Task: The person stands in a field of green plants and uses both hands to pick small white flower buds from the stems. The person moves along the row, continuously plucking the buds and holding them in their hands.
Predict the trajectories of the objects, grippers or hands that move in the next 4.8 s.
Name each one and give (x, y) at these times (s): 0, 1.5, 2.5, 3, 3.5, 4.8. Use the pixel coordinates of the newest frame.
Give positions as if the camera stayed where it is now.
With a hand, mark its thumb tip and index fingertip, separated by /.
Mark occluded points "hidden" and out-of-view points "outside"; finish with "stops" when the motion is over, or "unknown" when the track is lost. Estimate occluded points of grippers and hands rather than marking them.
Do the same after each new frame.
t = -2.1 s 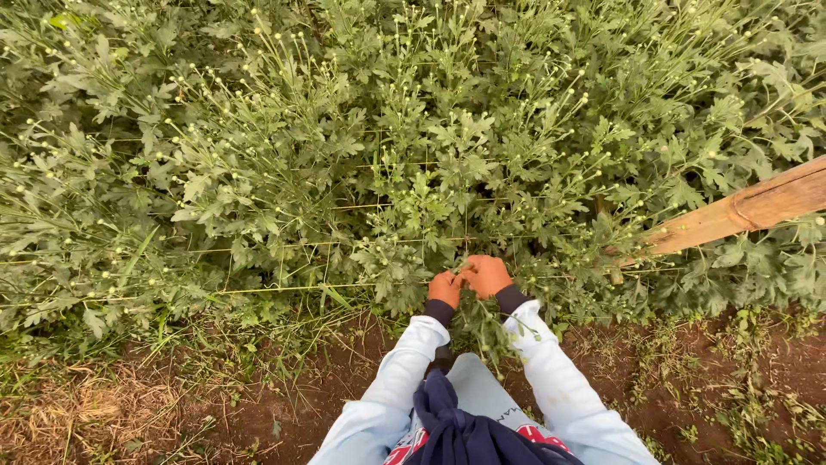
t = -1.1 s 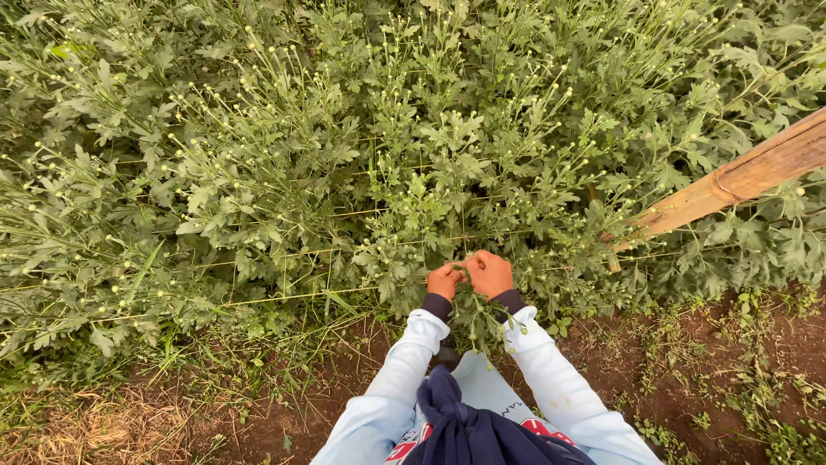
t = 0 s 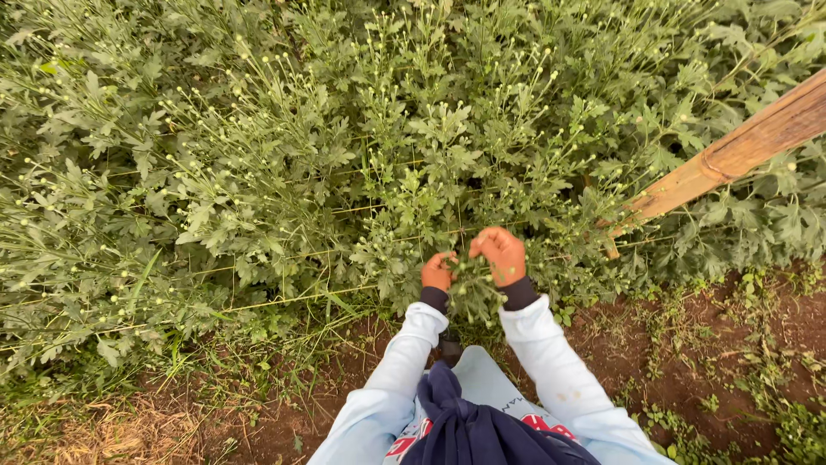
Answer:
leafy green stem with buds: (471, 284) (443, 217) (348, 279) (322, 271) (375, 249) (382, 218)
left hand: (446, 268)/(451, 257) (444, 237)/(434, 222) (391, 263)/(386, 263) (388, 278)/(394, 264) (411, 249)/(419, 247) (442, 207)/(438, 200)
right hand: (480, 241)/(477, 238) (457, 251)/(456, 251) (439, 261)/(434, 255) (443, 268)/(443, 271) (431, 251)/(433, 261) (458, 206)/(455, 200)

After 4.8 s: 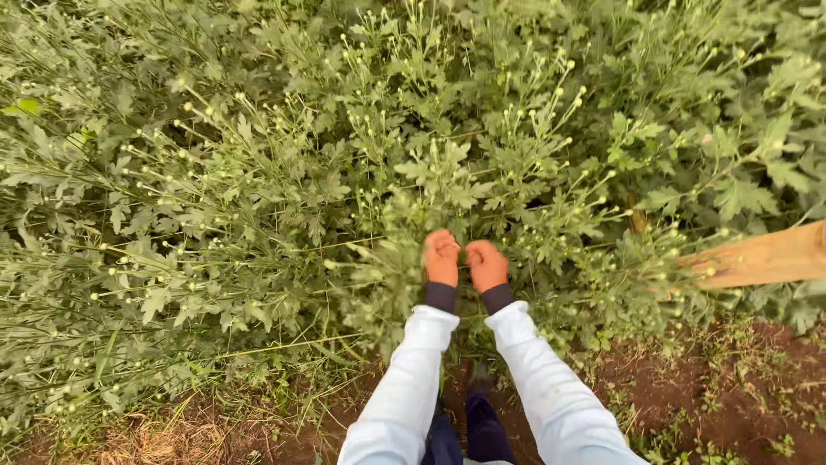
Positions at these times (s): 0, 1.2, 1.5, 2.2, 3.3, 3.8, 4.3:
green stem with broad leaves: (441, 178) (455, 182) (460, 175) (480, 186) (489, 161) (479, 186) (474, 227)
left hand: (451, 245)/(447, 235) (464, 218)/(462, 235) (464, 217)/(461, 216) (452, 202)/(445, 196) (452, 198)/(456, 196) (445, 202)/(451, 200) (452, 223)/(458, 217)
right hand: (470, 245)/(466, 236) (490, 213)/(486, 211) (481, 219)/(478, 216) (487, 212)/(495, 195) (458, 188)/(454, 181) (458, 227)/(451, 220) (483, 231)/(482, 216)

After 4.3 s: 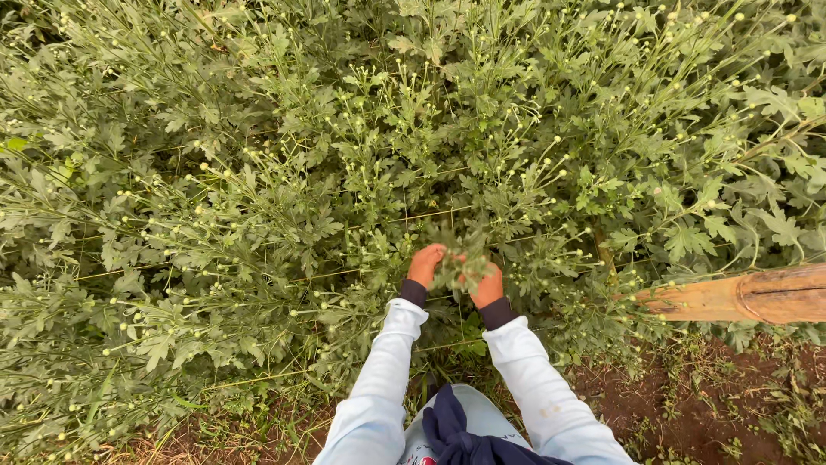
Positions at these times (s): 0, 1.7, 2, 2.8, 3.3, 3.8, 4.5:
slender green stem with buds: (413, 127) (413, 127) (413, 127) (424, 123) (420, 112) (438, 113) (443, 127)
left hand: (441, 255)/(446, 250) (422, 221)/(423, 222) (401, 171)/(387, 158) (422, 177)/(425, 168) (428, 167)/(429, 151) (436, 152)/(437, 145) (437, 156)/(437, 148)
right hand: (470, 265)/(469, 250) (417, 267)/(415, 263) (426, 195)/(419, 189) (432, 166)/(428, 162) (451, 169)/(447, 168) (442, 145)/(449, 147) (450, 154)/(450, 157)

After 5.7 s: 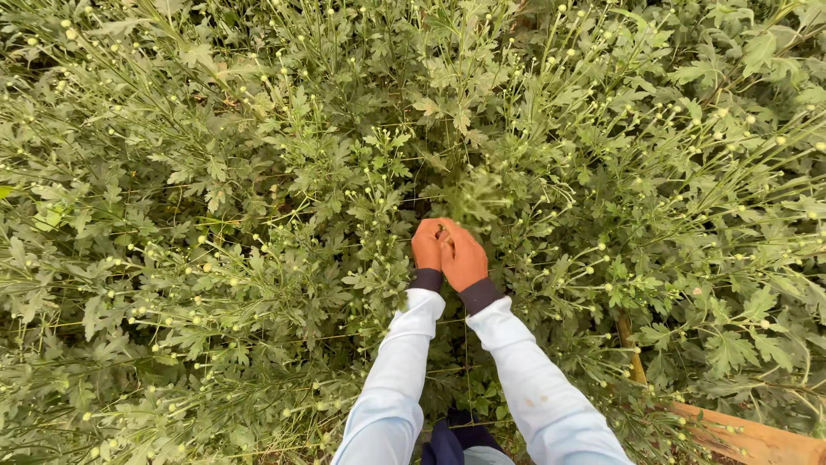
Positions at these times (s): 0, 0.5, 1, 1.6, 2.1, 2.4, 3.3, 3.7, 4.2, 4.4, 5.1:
slender green stem with buds: (472, 200) (462, 196) (498, 196) (490, 195) (478, 213) (480, 218) (428, 233) (426, 236) (424, 237) (422, 237) (426, 244)
left hand: (445, 228)/(445, 225) (447, 226)/(449, 219) (459, 202)/(452, 187) (456, 217)/(467, 214) (453, 223)/(459, 210) (453, 229)/(457, 217) (439, 232)/(439, 231) (435, 232)/(436, 232) (431, 233)/(432, 234) (433, 235)/(433, 235) (432, 242)/(430, 239)
right hand: (445, 240)/(445, 224) (451, 248)/(444, 245) (436, 222)/(426, 208) (474, 208)/(473, 204) (471, 266)/(457, 263) (480, 261)/(471, 261) (451, 224)/(455, 225) (462, 219)/(457, 210) (456, 222)/(452, 220) (466, 225)/(463, 219) (451, 220)/(448, 211)

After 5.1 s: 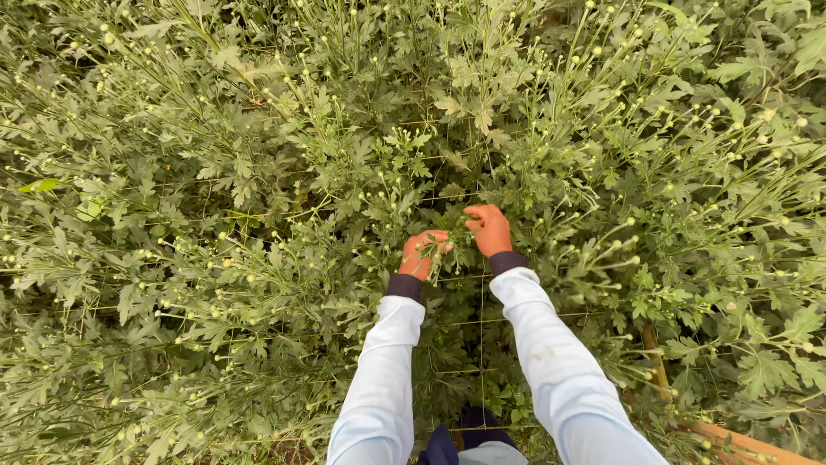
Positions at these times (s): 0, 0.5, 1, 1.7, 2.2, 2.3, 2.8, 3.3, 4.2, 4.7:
slender green stem with buds: (445, 243) (445, 244) (446, 246) (434, 233) (439, 232) (439, 232) (441, 229) (443, 230) (445, 226) (469, 174)
left hand: (450, 241)/(449, 238) (450, 246)/(449, 243) (449, 246)/(447, 246) (437, 226)/(439, 223) (444, 226)/(445, 223) (445, 225)/(445, 222) (447, 225)/(448, 222) (447, 223)/(440, 225) (451, 226)/(449, 225) (452, 220)/(453, 212)
right hand: (471, 219)/(469, 210) (478, 213)/(473, 211) (472, 216)/(469, 212) (481, 229)/(473, 225) (469, 241)/(463, 235) (468, 244)/(464, 235) (475, 237)/(471, 231) (467, 245)/(474, 241) (458, 246)/(456, 246) (579, 229)/(594, 227)

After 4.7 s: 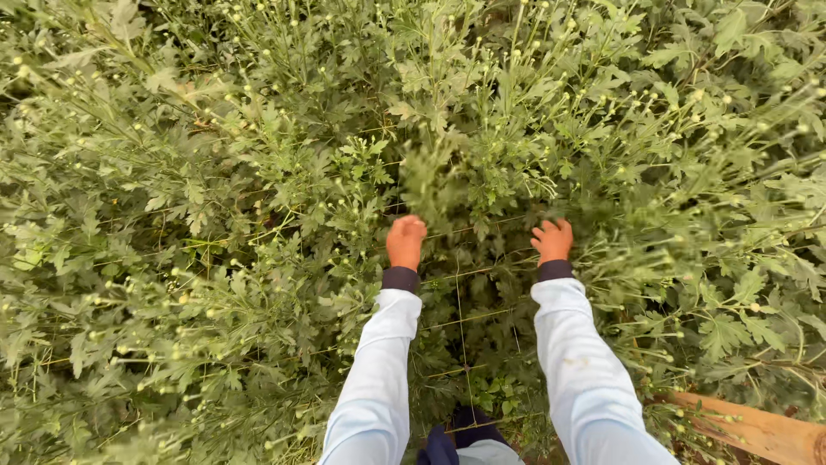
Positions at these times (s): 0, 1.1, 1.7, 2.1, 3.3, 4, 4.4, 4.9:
tall bushy stem with buds: (436, 84) (416, 129) (401, 142) (394, 137) (407, 154) (407, 145) (445, 155) (495, 178)
left hand: (417, 228)/(417, 220) (428, 185)/(410, 179) (399, 188)/(405, 181) (408, 204)/(404, 209) (406, 229)/(410, 217) (417, 199)/(417, 193) (422, 208)/(430, 204) (459, 235)/(462, 236)
right hand: (541, 223)/(555, 218) (483, 251)/(481, 248) (449, 293)/(457, 296) (449, 247)/(444, 245) (472, 212)/(466, 215) (451, 213)/(455, 202) (465, 221)/(466, 219) (481, 257)/(477, 256)

